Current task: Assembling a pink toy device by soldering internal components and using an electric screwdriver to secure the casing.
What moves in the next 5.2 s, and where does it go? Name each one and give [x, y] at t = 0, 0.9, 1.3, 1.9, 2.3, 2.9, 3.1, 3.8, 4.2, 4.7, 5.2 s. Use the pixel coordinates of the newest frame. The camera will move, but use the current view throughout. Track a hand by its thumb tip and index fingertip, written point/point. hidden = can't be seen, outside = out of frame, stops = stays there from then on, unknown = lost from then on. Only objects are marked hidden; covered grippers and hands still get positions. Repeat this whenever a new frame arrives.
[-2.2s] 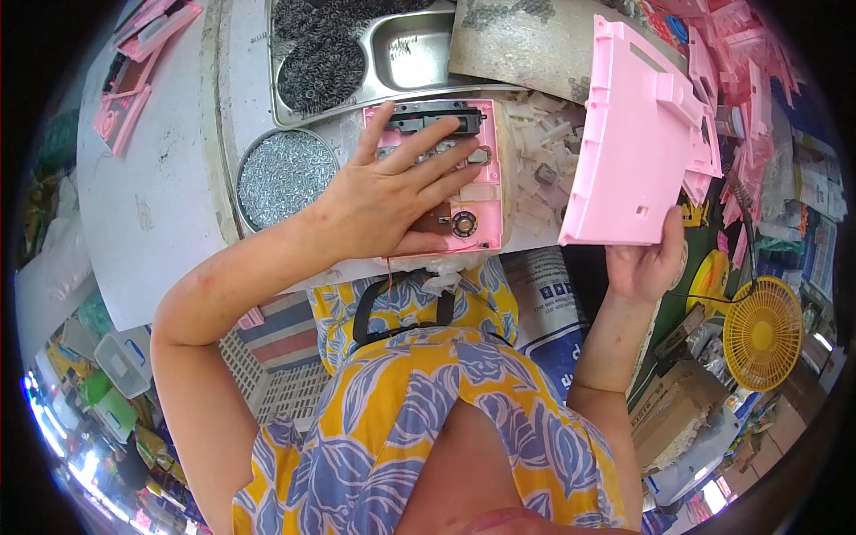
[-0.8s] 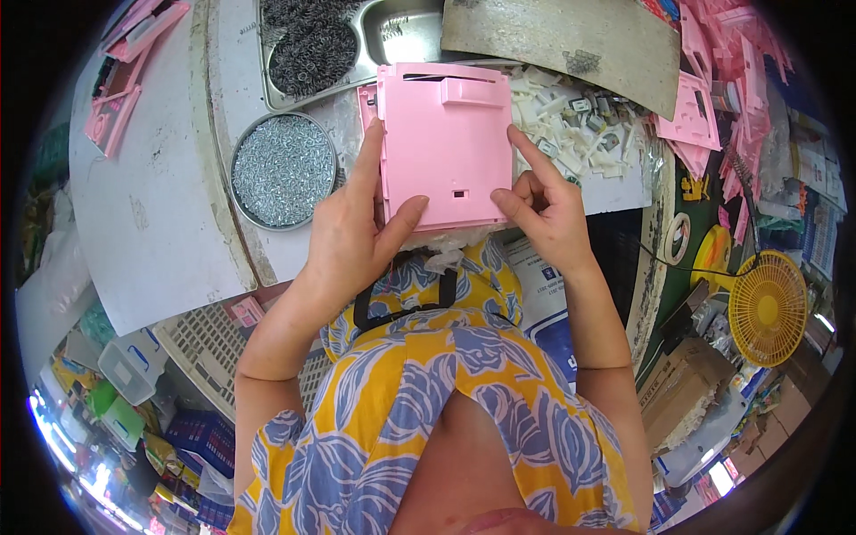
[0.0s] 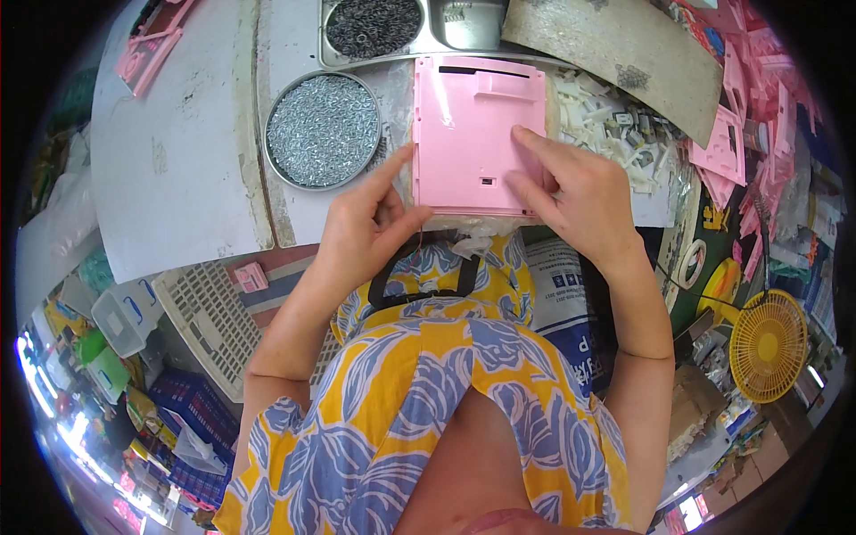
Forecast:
pink plastic back cover: [477, 136] [487, 119] [489, 123] [482, 134] stops
grey electric screwdriver: hidden outside outside hidden [668, 121] [703, 273] [709, 275] [661, 283] [687, 276] [687, 196] [721, 199]
left hand: [415, 211]/[401, 143] [433, 222]/[442, 207] [320, 174]/[308, 160] [328, 124]/[316, 125] [416, 181]/[414, 169] [481, 217]/[480, 204] [494, 204]/[483, 195] [507, 213]/[497, 202] [502, 216]/[507, 203] [329, 121]/[318, 124] [402, 146]/[401, 133]
right hand: [520, 180]/[522, 130] [447, 204]/[426, 172] [444, 204]/[423, 172] unknown

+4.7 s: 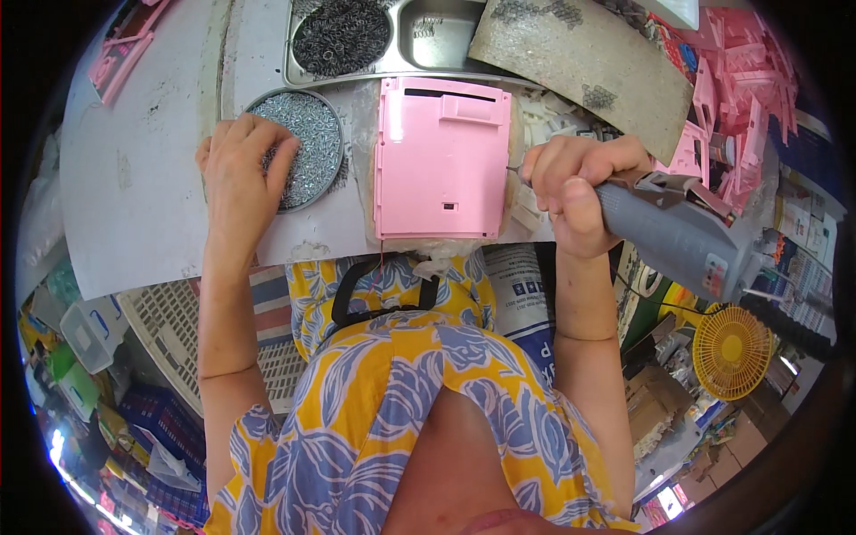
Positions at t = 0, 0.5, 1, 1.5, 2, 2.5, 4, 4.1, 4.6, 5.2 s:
grey electric screwdriver: [649, 225] [681, 251] [658, 292] [663, 289] [703, 205] [650, 101] [536, 6] [529, 7] [514, 15] [508, 27]
left hand: [292, 139]/[281, 142] [364, 168]/[364, 155] [443, 225]/[448, 213] [446, 225]/[438, 219] [455, 188]/[431, 185] [447, 185]/[424, 184] [350, 144]/[340, 143] [365, 151]/[361, 140] [399, 220]/[389, 215] [403, 211]/[392, 203]
right hand: [557, 184]/[592, 169] [666, 275]/[664, 206] [646, 358]/[648, 266] [603, 355]/[630, 268] [641, 175]/[660, 150] [549, 59]/[569, 57] [428, 9]/outside [418, 16]/outside [409, 27]/outside [385, 34]/[418, 2]

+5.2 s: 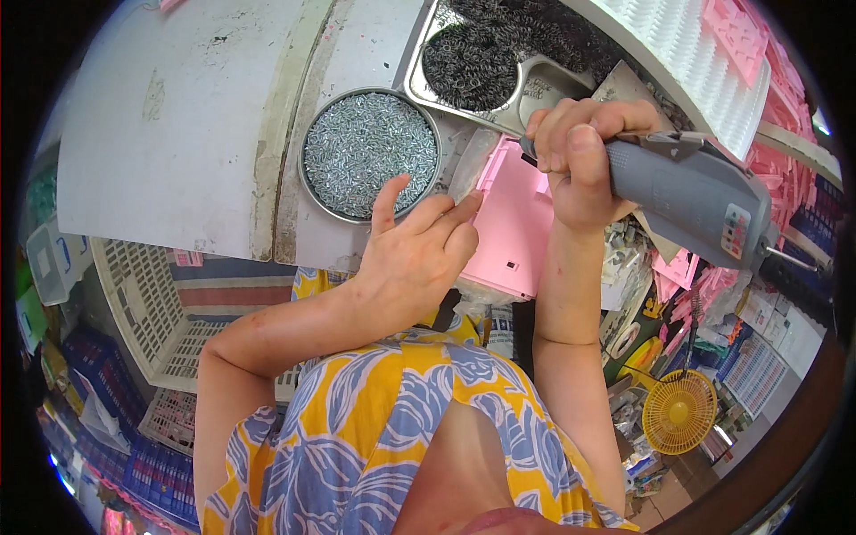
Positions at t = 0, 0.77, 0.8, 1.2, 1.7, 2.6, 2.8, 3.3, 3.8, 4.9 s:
pink plastic back cover: [511, 221] [511, 221] [511, 221] [511, 221] [511, 221] [511, 221] [511, 221] [511, 221] [511, 221] [542, 248]
grey electric screwdriver: [658, 185] [702, 304] [703, 305] [703, 275] [662, 174] [670, 276] [654, 235] [664, 259] [647, 359] [703, 427]
left hand: [461, 252]/[457, 243] [485, 203]/[474, 208] [486, 205]/[474, 210] [483, 201]/[487, 193] [468, 233]/[470, 228] [470, 200]/[470, 192] [389, 161]/[388, 148] [429, 179]/[413, 169] [458, 242]/[466, 232] [588, 213]/[575, 176]
right hand: [565, 124]/[599, 112] [705, 328]/[706, 270] [708, 334]/[709, 275] [704, 271]/[702, 230] [575, 114]/[592, 118] [621, 266]/[623, 214] [540, 189]/[568, 172] [567, 222]/[585, 189] [603, 379]/[618, 308] [705, 478]/[716, 440]

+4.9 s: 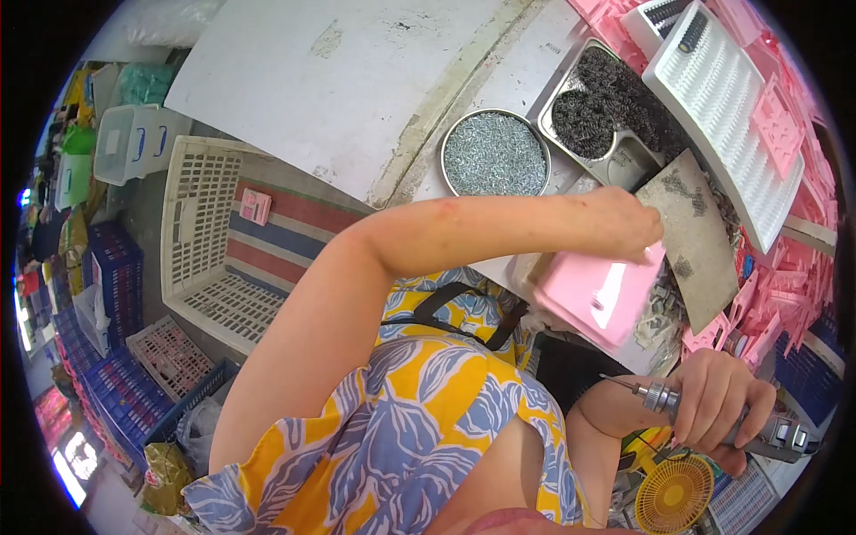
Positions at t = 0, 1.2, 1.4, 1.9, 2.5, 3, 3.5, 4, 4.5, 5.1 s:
pink plastic back cover: [602, 285] [355, 229] [355, 229] [355, 229] hidden hidden hidden hidden hidden hidden
grey electric screwdriver: [729, 420] [743, 331] [749, 321] [800, 223] [800, 223] [800, 223] hidden hidden hidden hidden
pink toy housing with brown circuit board and wires: hidden outside outside [539, 12] [595, 257] [594, 254] stops
left hand: [643, 264]/[638, 235] outside outside [494, 79]/[483, 77] [519, 296]/[536, 291] [529, 298]/[541, 293] [521, 290]/[523, 280] [527, 291]/[530, 278] [532, 333]/[556, 328] [508, 268]/[509, 265]
right hand: [729, 478]/[740, 433] [715, 351]/[746, 280] [725, 328]/[753, 272] [611, 249]/[606, 170] [601, 272]/[607, 295] [604, 266]/[611, 282] [597, 263]/[604, 276] [627, 237]/[630, 240] [583, 357]/[586, 345] [547, 320]/[561, 298]

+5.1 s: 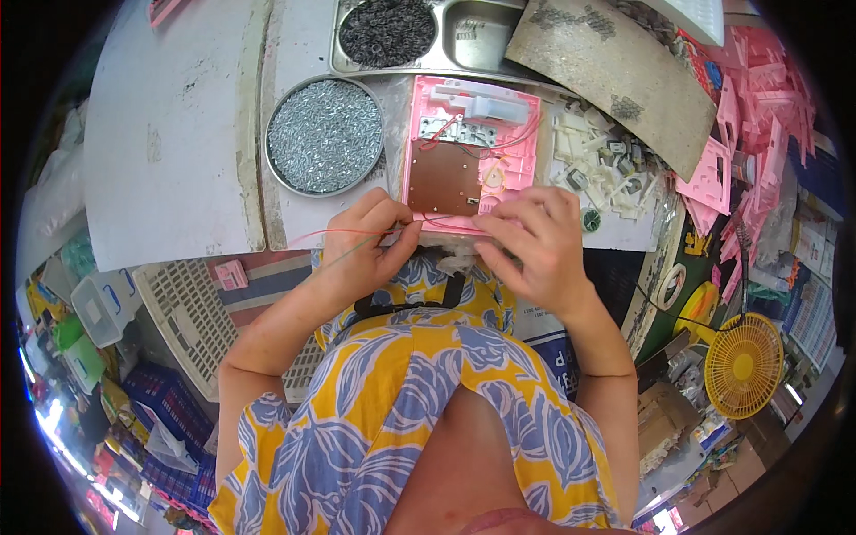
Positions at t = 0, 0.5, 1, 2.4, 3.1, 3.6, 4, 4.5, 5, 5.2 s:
white plastic latch: hidden hidden hidden hidden hidden hidden hidden [576, 193] [502, 230] [508, 232]
left hand: [412, 224]/[407, 222] [400, 261]/[392, 258] [410, 241]/[418, 221] [424, 243]/[436, 228] [409, 242]/[424, 223] [403, 243]/[416, 226] [448, 43]/[441, 36] [484, 115]/[484, 98] [465, 206]/[459, 203] [467, 200]/[459, 198]
right hand: [481, 256]/[480, 226] [420, 241]/[418, 222] [495, 220]/[493, 200] unknown

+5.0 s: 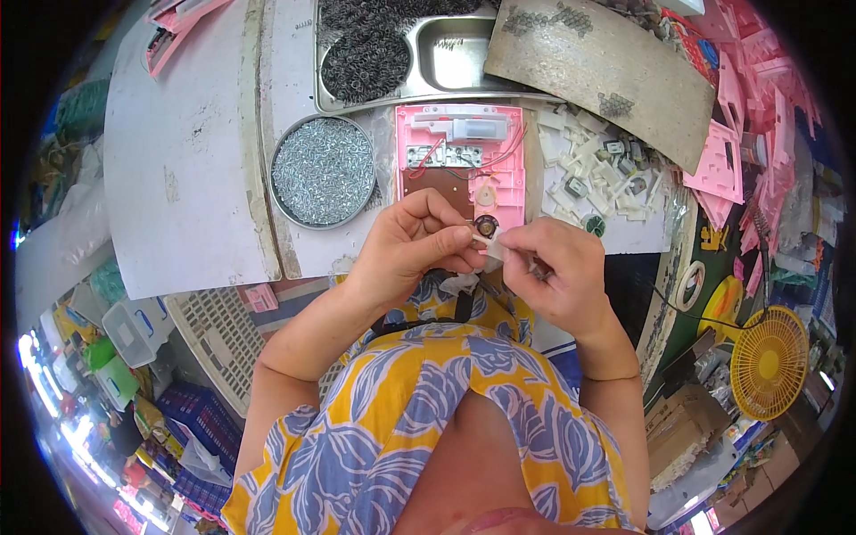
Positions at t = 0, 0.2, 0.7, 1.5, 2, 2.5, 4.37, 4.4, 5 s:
white plastic latch: [496, 249] [502, 250] [542, 255] [561, 222] [545, 207] [509, 197] [519, 203] [519, 203] hidden
small metal spring: [476, 239] [481, 241] [503, 250] [516, 202] [509, 199] [481, 197] hidden hidden hidden
small silver motor: hidden hidden hidden hidden hidden hidden [649, 166] [650, 166] [584, 227]
left hand: [459, 229]/[455, 226] [460, 223]/[454, 221] [497, 274]/[483, 244] [465, 193]/[458, 181] [460, 216]/[465, 209] [457, 239]/[465, 231] [504, 189]/[501, 171] [508, 192]/[505, 175] [576, 228]/[563, 238]
right hand: [510, 254]/[508, 240] [519, 255]/[516, 244] [531, 276]/[533, 231] [543, 238]/[537, 198] [557, 222]/[551, 199] [524, 205]/[516, 185] [643, 168]/[655, 163] [644, 170]/[655, 165] [583, 244]/[589, 223]

